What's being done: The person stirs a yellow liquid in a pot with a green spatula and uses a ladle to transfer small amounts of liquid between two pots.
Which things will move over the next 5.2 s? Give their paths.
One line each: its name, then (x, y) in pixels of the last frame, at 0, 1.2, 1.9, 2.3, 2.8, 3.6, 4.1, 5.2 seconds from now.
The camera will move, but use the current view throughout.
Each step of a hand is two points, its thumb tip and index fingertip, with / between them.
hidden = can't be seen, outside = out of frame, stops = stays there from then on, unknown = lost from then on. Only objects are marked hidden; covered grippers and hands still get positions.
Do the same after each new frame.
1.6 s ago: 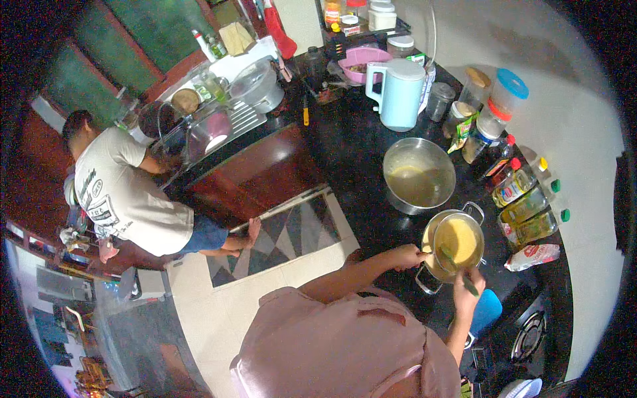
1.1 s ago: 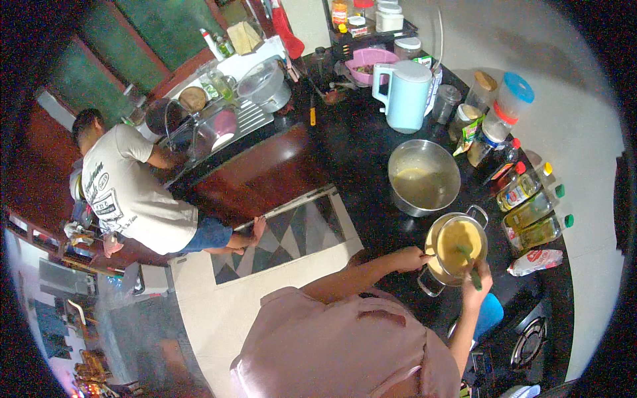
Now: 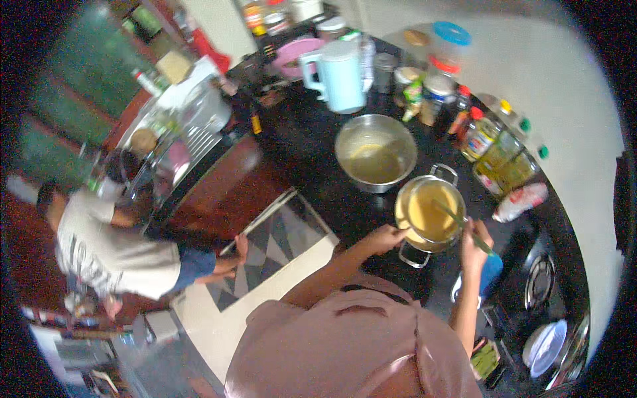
green silicone spatula: (462, 224) (443, 221) (482, 212) (472, 234) (462, 237) (432, 234) (469, 232) (440, 241)
right hand: (469, 223)/(469, 225) (443, 223)/(446, 222) (482, 196)/(482, 206) (482, 221)/(476, 228) (476, 234)/(464, 234) (426, 239)/(431, 237) (475, 226)/(469, 233) (439, 245)/(443, 243)

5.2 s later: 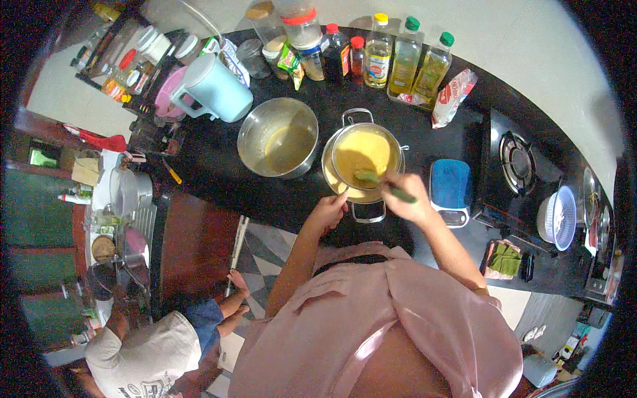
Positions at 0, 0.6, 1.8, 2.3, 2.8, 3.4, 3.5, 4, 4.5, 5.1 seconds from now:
green silicone spatula: (383, 184) (385, 170) (383, 174) (384, 176) (383, 176) (412, 159) (414, 154) (375, 174) (405, 149) (378, 126)
left hand: (346, 193)/(345, 209) (346, 194)/(344, 211) (506, 397)/(555, 384) unknown
right hand: (384, 189)/(388, 185) (380, 180)/(384, 166) (389, 188)/(395, 178) (389, 189)/(393, 180) (389, 186)/(393, 175) (411, 149)/(410, 156) (412, 144)/(411, 151) (374, 185)/(380, 177) (410, 139)/(406, 144) (377, 112)/(378, 122)

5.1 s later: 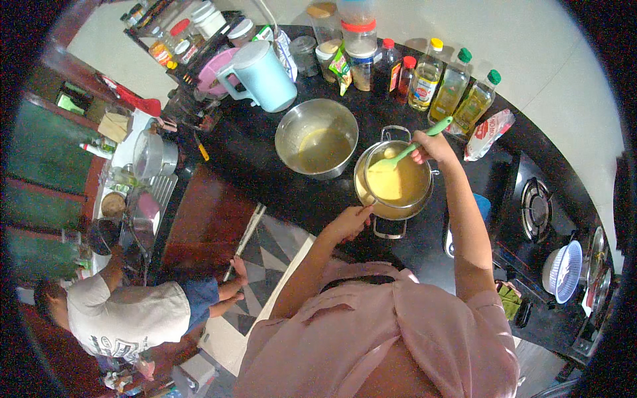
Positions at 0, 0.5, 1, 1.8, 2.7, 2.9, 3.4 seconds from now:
green silicone spatula: (412, 147) (437, 145) (452, 178) (414, 194) (447, 182) (411, 187) (412, 197)
left hand: (371, 207)/(365, 224) (370, 206)/(365, 223) (375, 202)/(373, 215) (375, 202)/(376, 212) (378, 198)/(376, 214) (378, 199)/(377, 212) (370, 205)/(367, 216)
right hand: (413, 133)/(413, 143) (437, 133)/(439, 141) (458, 163)/(457, 172) (416, 196)/(418, 191) (443, 169)/(442, 175) (412, 185)/(416, 183) (411, 193)/(413, 194)

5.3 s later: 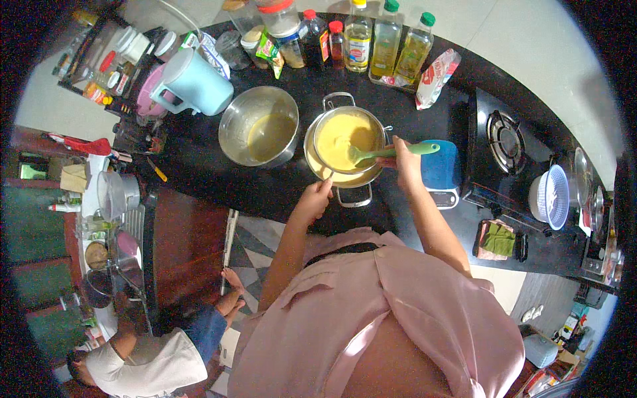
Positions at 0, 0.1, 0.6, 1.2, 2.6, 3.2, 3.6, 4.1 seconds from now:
green silicone spatula: (391, 152) (388, 141) (363, 167) (394, 132) (364, 103) (366, 114) (397, 120) (395, 154)
right hand: (395, 136)/(389, 145) (395, 130)/(388, 137) (358, 176)/(364, 169) (390, 122)/(391, 129) (364, 88)/(364, 93) (356, 106)/(361, 109) (389, 107)/(393, 114) (401, 139)/(397, 147)

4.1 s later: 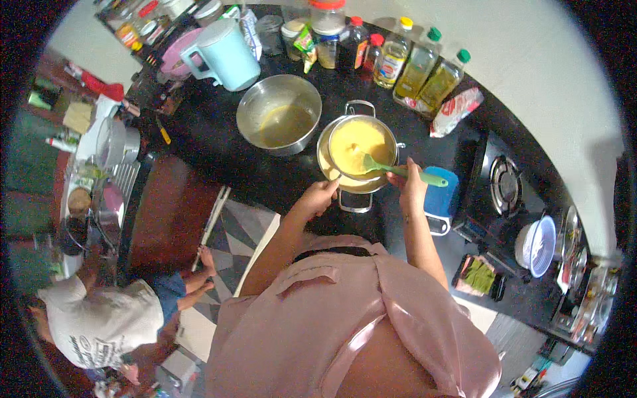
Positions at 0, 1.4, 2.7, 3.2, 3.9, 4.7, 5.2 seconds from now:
green silicone spatula: (401, 171) (418, 147) (409, 149) (397, 172) (419, 159) (395, 158) (429, 154)
left hand: (336, 179)/(333, 196) (347, 185)/(353, 193) (337, 180)/(338, 194) (342, 183)/(340, 198) (340, 178)/(341, 194) (340, 181)/(342, 198) (336, 182)/(337, 197)
right hand: (411, 159)/(405, 165) (424, 132)/(418, 141) (414, 138)/(410, 144) (396, 156)/(394, 168) (439, 142)/(423, 152) (397, 158)/(399, 159) (437, 136)/(425, 145)

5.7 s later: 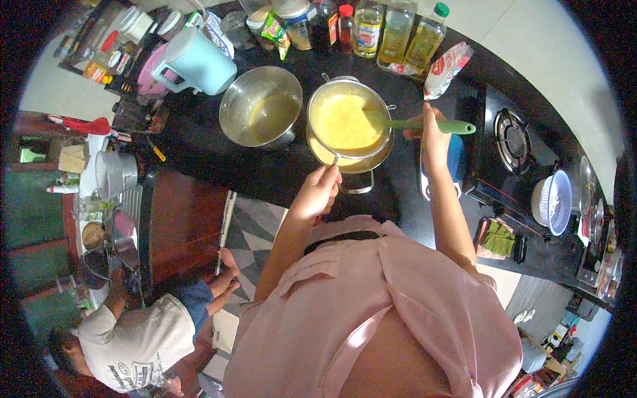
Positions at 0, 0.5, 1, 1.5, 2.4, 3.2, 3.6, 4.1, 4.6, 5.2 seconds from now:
green silicone spatula: (415, 124) (404, 121) (382, 148) (393, 121) (413, 131) (394, 142) (382, 130) (403, 87) (393, 75) (399, 81)
right hand: (425, 106)/(417, 117) (413, 107)/(405, 115) (378, 146)/(384, 149) (387, 112)/(392, 119) (420, 111)/(414, 123) (395, 132)/(396, 140) (380, 124)/(383, 128) (411, 67)/(406, 75) (402, 55)/(398, 60) (394, 66)/(398, 70)

